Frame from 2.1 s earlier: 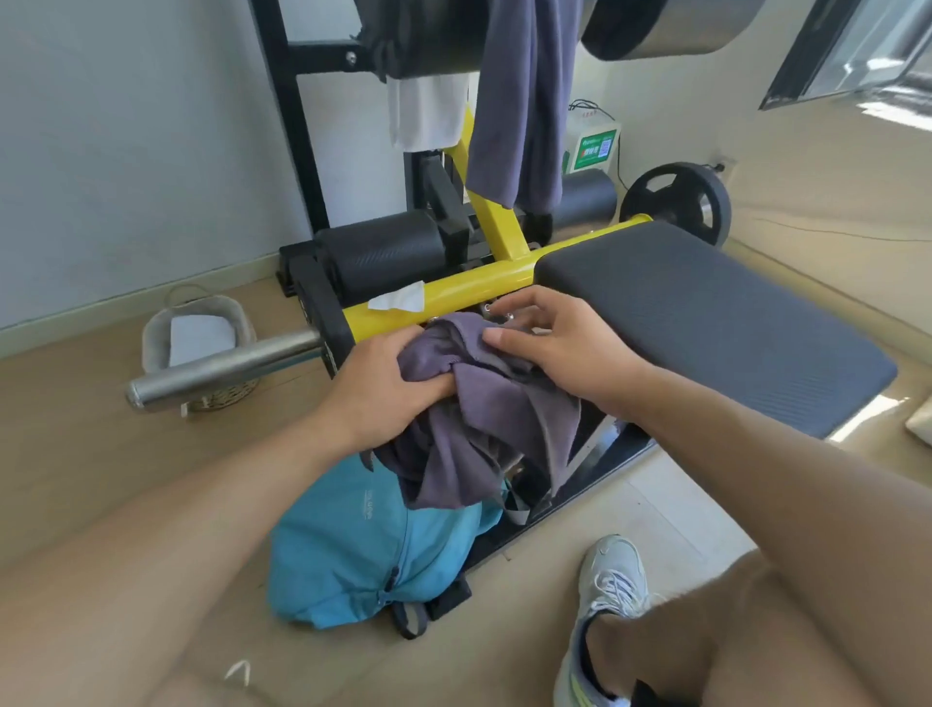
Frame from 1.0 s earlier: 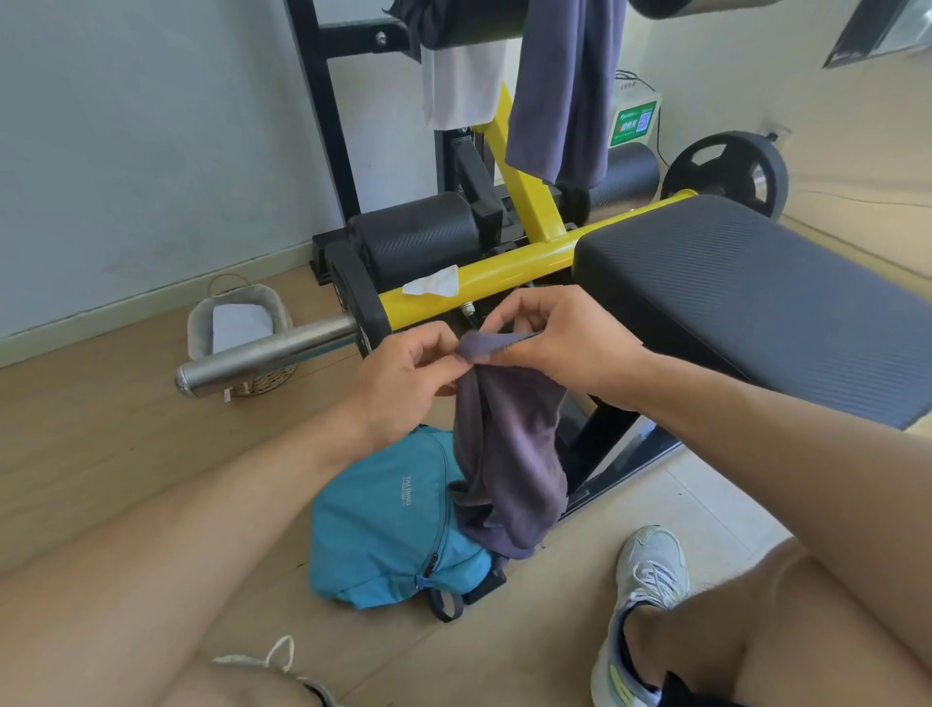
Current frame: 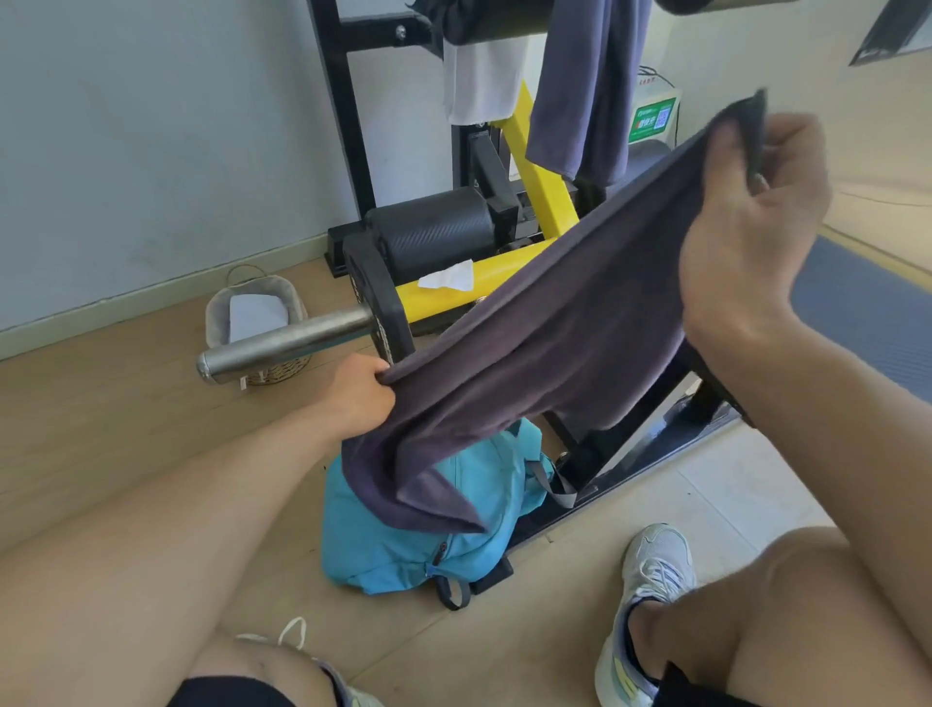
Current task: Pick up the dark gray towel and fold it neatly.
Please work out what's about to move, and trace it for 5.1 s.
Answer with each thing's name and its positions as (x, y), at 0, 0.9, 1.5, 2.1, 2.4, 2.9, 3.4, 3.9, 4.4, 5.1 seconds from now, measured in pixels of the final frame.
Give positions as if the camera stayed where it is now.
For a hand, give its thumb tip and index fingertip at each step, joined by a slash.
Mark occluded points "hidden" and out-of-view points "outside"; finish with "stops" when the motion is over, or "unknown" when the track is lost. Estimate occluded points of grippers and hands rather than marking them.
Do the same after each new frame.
dark purple-gray towel: (553, 338) (512, 378) (467, 422) (457, 428) (458, 428) (468, 441) (474, 433) (464, 436) (416, 413) (450, 405)
left hand: (375, 392)/(393, 400) (452, 430)/(436, 442) (464, 337)/(463, 333) (445, 330)/(470, 329) (441, 320)/(452, 325) (442, 333)/(458, 336) (445, 334)/(470, 337) (461, 335)/(459, 333) (344, 294)/(345, 295) (333, 309)/(339, 313)
right hand: (741, 126)/(740, 148) (568, 313)/(561, 318) (500, 315)/(506, 328) (468, 345)/(469, 333) (464, 336)/(467, 339) (453, 334)/(459, 337) (466, 329)/(470, 331) (466, 346)/(479, 362) (501, 444)/(513, 426) (560, 356)/(561, 344)

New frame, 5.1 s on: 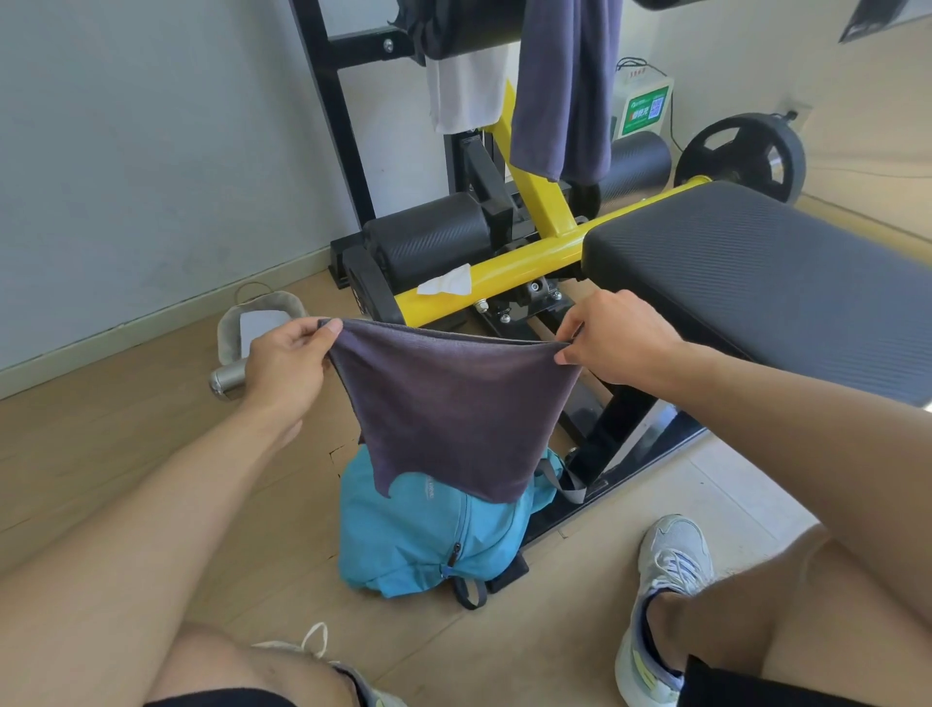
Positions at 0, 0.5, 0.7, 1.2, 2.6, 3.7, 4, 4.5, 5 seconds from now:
dark purple-gray towel: (451, 408) (434, 390) (432, 390) (456, 402) (457, 432) (463, 405) (449, 459) (402, 425) (438, 452)
left hand: (333, 321)/(340, 325) (354, 282)/(360, 292) (352, 284)/(358, 294) (322, 338)/(341, 347) (445, 338)/(456, 349) (398, 341)/(398, 354) (421, 337)/(408, 366) (402, 379)/(420, 337) (408, 372)/(438, 327)
right hand: (556, 354)/(557, 342) (570, 364)/(572, 363) (558, 367)/(563, 358) (546, 347)/(574, 337) (444, 350)/(464, 348) (482, 369)/(493, 339) (465, 453)/(481, 421) (483, 445)/(478, 386) (456, 421)/(442, 401)

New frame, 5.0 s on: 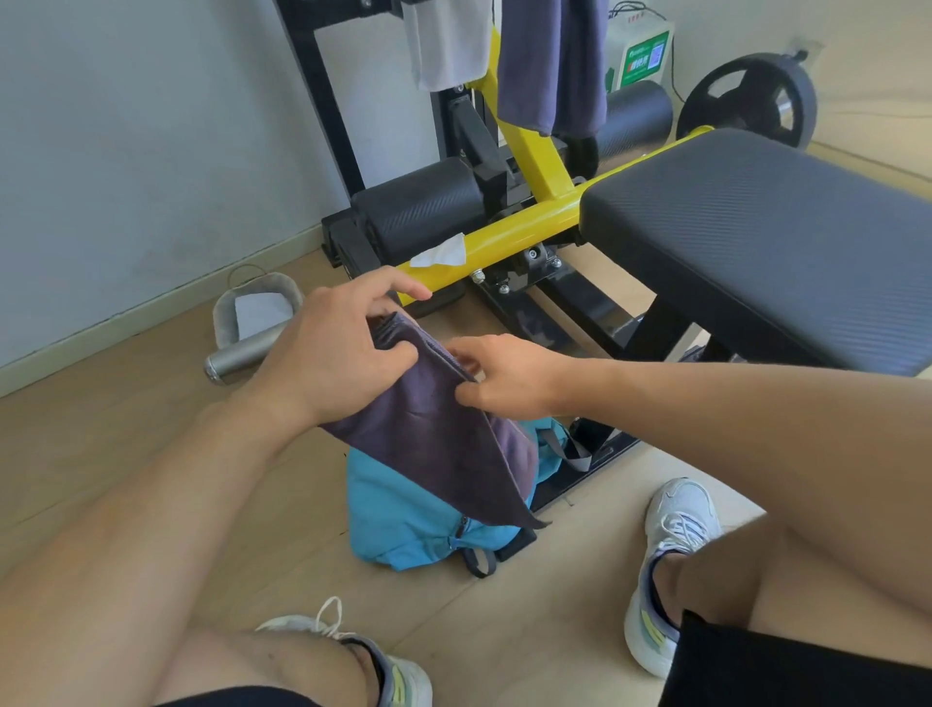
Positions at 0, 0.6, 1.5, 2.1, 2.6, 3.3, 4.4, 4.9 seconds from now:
dark purple-gray towel: (437, 427) (442, 413) (436, 401) (458, 429) (445, 389) (450, 379) (449, 419) (437, 413)
left hand: (400, 347)/(429, 298) (370, 318)/(392, 314) (407, 313)/(408, 355) (475, 337)/(488, 362) (453, 313)/(449, 362) (458, 333)/(465, 321) (469, 322)/(468, 358) (456, 318)/(450, 341)
right hand: (454, 395)/(440, 376) (472, 423)/(478, 394) (491, 352)/(487, 339) (477, 350)/(481, 319) (476, 322)/(484, 311) (478, 320)/(488, 328) (468, 342)/(473, 319) (467, 340)/(469, 329)

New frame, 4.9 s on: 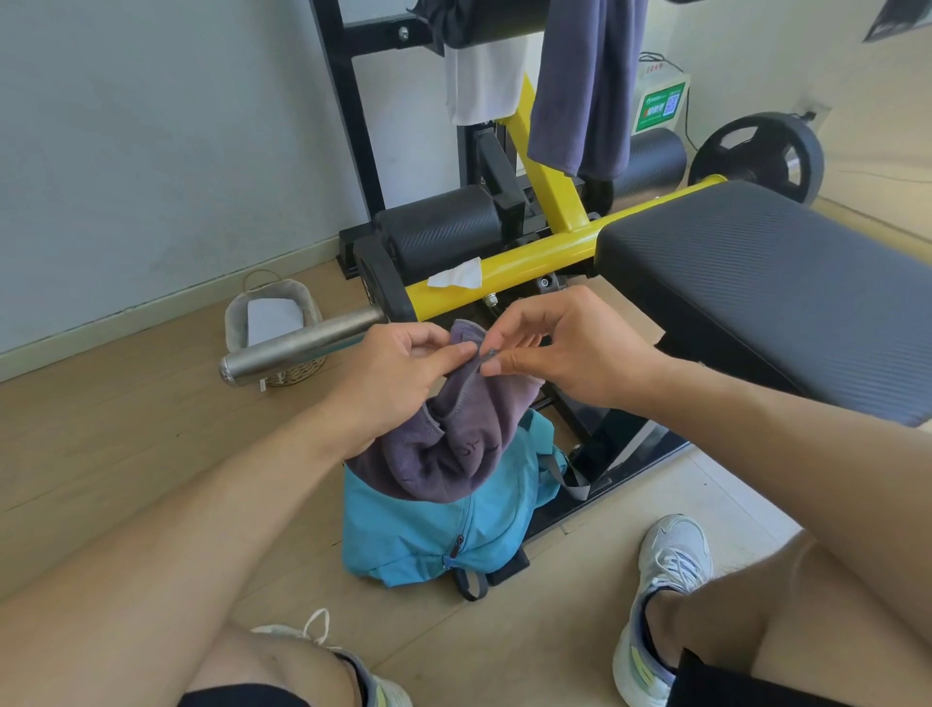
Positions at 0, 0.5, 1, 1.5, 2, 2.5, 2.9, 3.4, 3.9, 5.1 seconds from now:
dark purple-gray towel: (451, 430) (459, 442) (458, 437) (447, 431) (452, 400) (440, 428) (471, 411) (457, 387) (468, 400) (480, 435)
left hand: (475, 340)/(468, 362) (474, 356)/(485, 379) (476, 362)/(495, 364) (441, 330)/(438, 355) (375, 351)/(358, 408) (391, 453)/(342, 419) (384, 397)/(375, 392) (362, 367)/(350, 373) (365, 389)/(368, 395) (440, 376)/(475, 393)
right hand: (486, 362)/(488, 352) (486, 373)/(495, 354) (487, 360)/(495, 349) (498, 339)/(506, 339) (568, 302)/(563, 310) (557, 360)/(546, 356) (588, 326)/(569, 353) (568, 329)/(568, 337) (572, 329)/(563, 348) (438, 412)/(456, 374)

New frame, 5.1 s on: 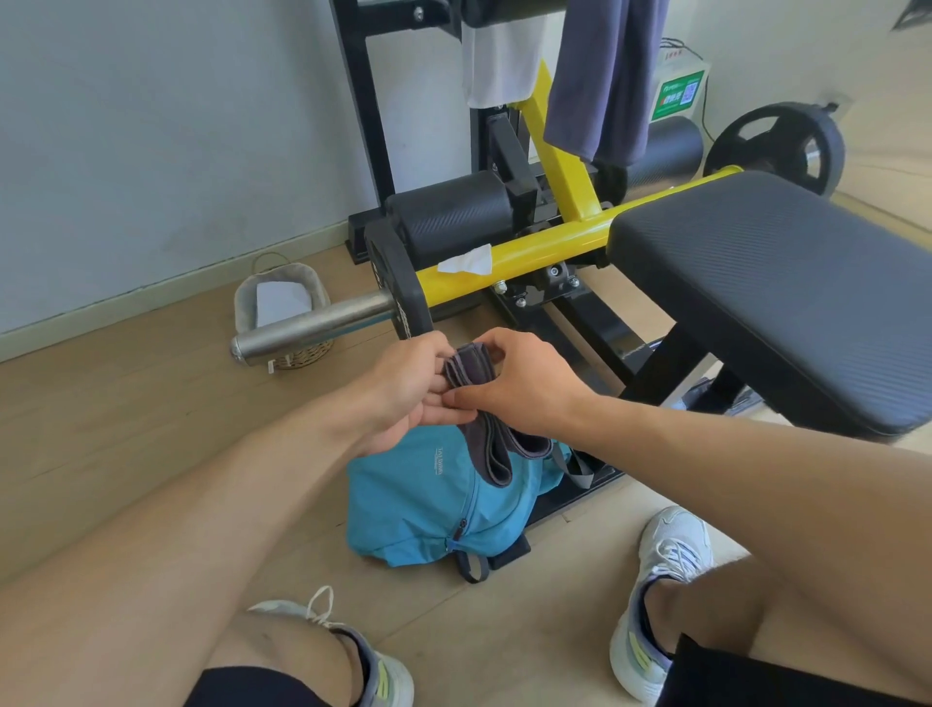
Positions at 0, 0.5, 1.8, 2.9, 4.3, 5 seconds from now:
dark purple-gray towel: (488, 418) (466, 437) (487, 375) (470, 414) (481, 420) (542, 410)
left hand: (450, 359)/(484, 377) (475, 417)/(462, 397) (438, 375)/(445, 370) (460, 356)/(488, 382) (471, 357)/(479, 379) (457, 372)/(451, 376)
right hand: (446, 395)/(465, 358) (467, 391)/(464, 357) (500, 339)/(495, 339) (447, 427)/(473, 389) (513, 425)/(490, 387) (522, 400)/(523, 391)

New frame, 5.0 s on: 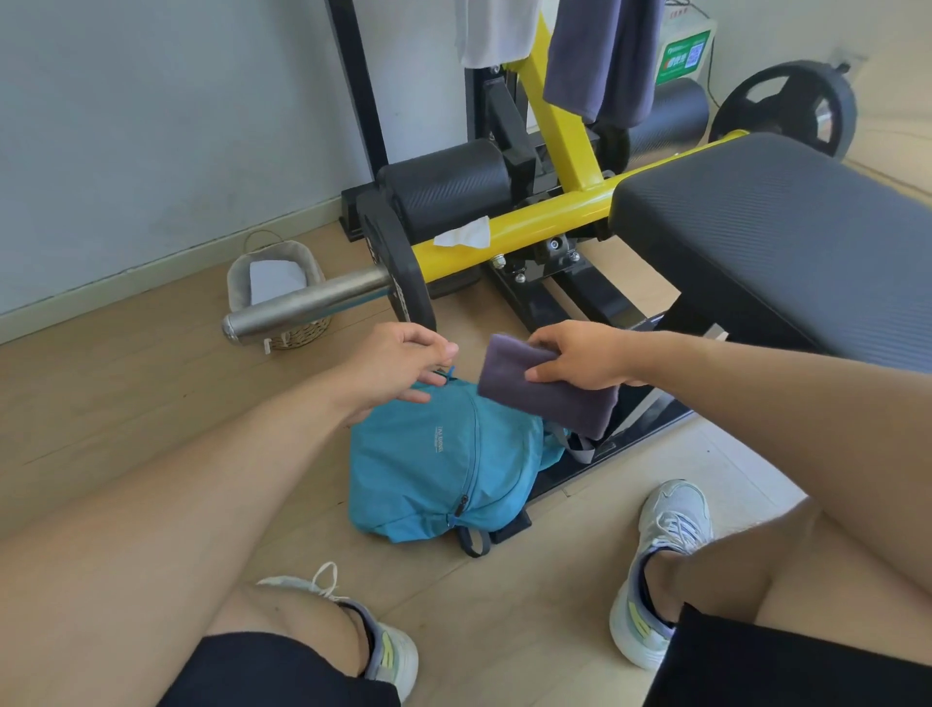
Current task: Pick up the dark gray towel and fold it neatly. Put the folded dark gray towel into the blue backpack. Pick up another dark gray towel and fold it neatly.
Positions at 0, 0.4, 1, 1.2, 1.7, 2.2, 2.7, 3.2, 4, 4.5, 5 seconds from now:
dark purple-gray towel: (543, 385) (534, 417) (470, 461) (420, 468) (502, 445) (503, 401) (492, 421) (490, 422) (491, 433) hidden hidden
blue backpack: (447, 461) (447, 461) (453, 439) (461, 437) (450, 441) (448, 437) (448, 435) (446, 435) (449, 456) (457, 449) (457, 449)
left hand: (456, 348)/(450, 352) (484, 421)/(470, 403) (461, 374)/(441, 387) (449, 399)/(413, 402) (418, 416)/(414, 409) (426, 411)/(422, 405) (436, 406)/(429, 401) (440, 395)/(432, 392) (434, 422)/(436, 380) (494, 362)/(485, 348) (515, 181)/(508, 141)
right hand: (523, 376)/(524, 366) (542, 398)/(547, 416) (462, 450)/(460, 445) (416, 470)/(416, 452) (500, 438)/(500, 450) (512, 394)/(519, 384) (509, 411)/(516, 375) (503, 409)/(516, 397) (573, 443)/(557, 394) (539, 334)/(542, 278) (579, 40)/outside

